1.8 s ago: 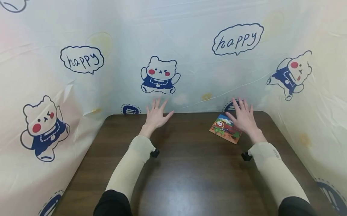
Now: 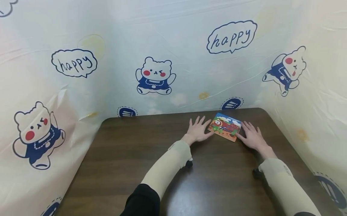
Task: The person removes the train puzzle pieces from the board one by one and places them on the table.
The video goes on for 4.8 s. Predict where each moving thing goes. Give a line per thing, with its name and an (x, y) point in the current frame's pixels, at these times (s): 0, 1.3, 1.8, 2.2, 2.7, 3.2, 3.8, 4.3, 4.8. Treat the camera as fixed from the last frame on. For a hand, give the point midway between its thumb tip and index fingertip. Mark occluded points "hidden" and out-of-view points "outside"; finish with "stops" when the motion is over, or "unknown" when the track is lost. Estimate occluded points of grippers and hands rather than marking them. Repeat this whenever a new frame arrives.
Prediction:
train puzzle board: (225, 127) (222, 129) (219, 131) (215, 133) (210, 134) (205, 135) (195, 136) (189, 137) (185, 139)
red and white puzzle piece: (234, 124) (231, 125) (227, 127) (223, 129) (218, 130) (212, 131) (202, 130) (196, 131) (192, 132)
blue and white puzzle piece: (227, 119) (223, 121) (220, 123) (215, 125) (210, 126) (204, 128) (194, 128) (188, 130) (184, 131)
yellow and white puzzle piece: (221, 118) (217, 120) (213, 122) (209, 124) (204, 126) (198, 128) (188, 129) (182, 130) (178, 132)
left hand: (207, 126) (207, 135) (206, 133) unknown
right hand: (234, 128) (228, 131) (224, 134) (220, 135) (217, 135) (211, 136) (202, 136) unknown

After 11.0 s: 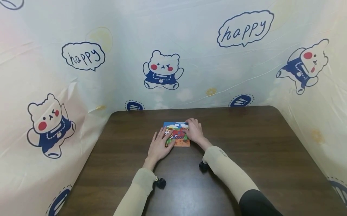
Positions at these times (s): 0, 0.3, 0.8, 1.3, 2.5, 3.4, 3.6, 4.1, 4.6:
red and white puzzle piece: (184, 128) (184, 128) (184, 128) (185, 128) (185, 128) (184, 128) (183, 127) (184, 127) (192, 128)
right hand: (179, 126) (178, 126) (178, 127) (178, 128) (183, 125) (181, 126) (181, 126) (181, 125) (190, 125)

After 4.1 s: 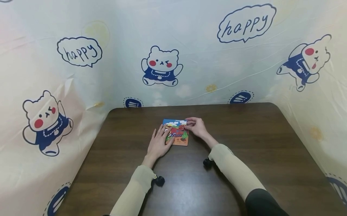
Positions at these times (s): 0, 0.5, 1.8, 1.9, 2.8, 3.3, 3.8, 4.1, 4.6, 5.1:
red and white puzzle piece: (183, 125) (192, 125) (223, 127) stops
right hand: (180, 123) (189, 123) (220, 125) (222, 125) (220, 126) (220, 127) (209, 121) (199, 121) (183, 122) (173, 124)

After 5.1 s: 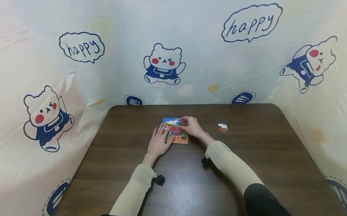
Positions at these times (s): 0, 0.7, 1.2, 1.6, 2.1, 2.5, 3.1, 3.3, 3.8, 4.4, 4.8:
blue and white puzzle piece: (176, 122) (176, 122) (175, 122) (175, 122) (175, 122) (176, 121) (187, 122) (194, 123) (206, 126) (210, 126) (211, 126)
right hand: (174, 123) (175, 122) (173, 123) (172, 121) (172, 121) (174, 120) (187, 122) (192, 122) (205, 124) (209, 124) (210, 125)

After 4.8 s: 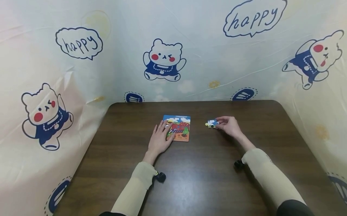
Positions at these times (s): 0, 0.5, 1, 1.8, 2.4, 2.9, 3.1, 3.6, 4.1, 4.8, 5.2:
right hand: (211, 122) (210, 123) (219, 116) (201, 117) (179, 117) (168, 120) (167, 121) stops

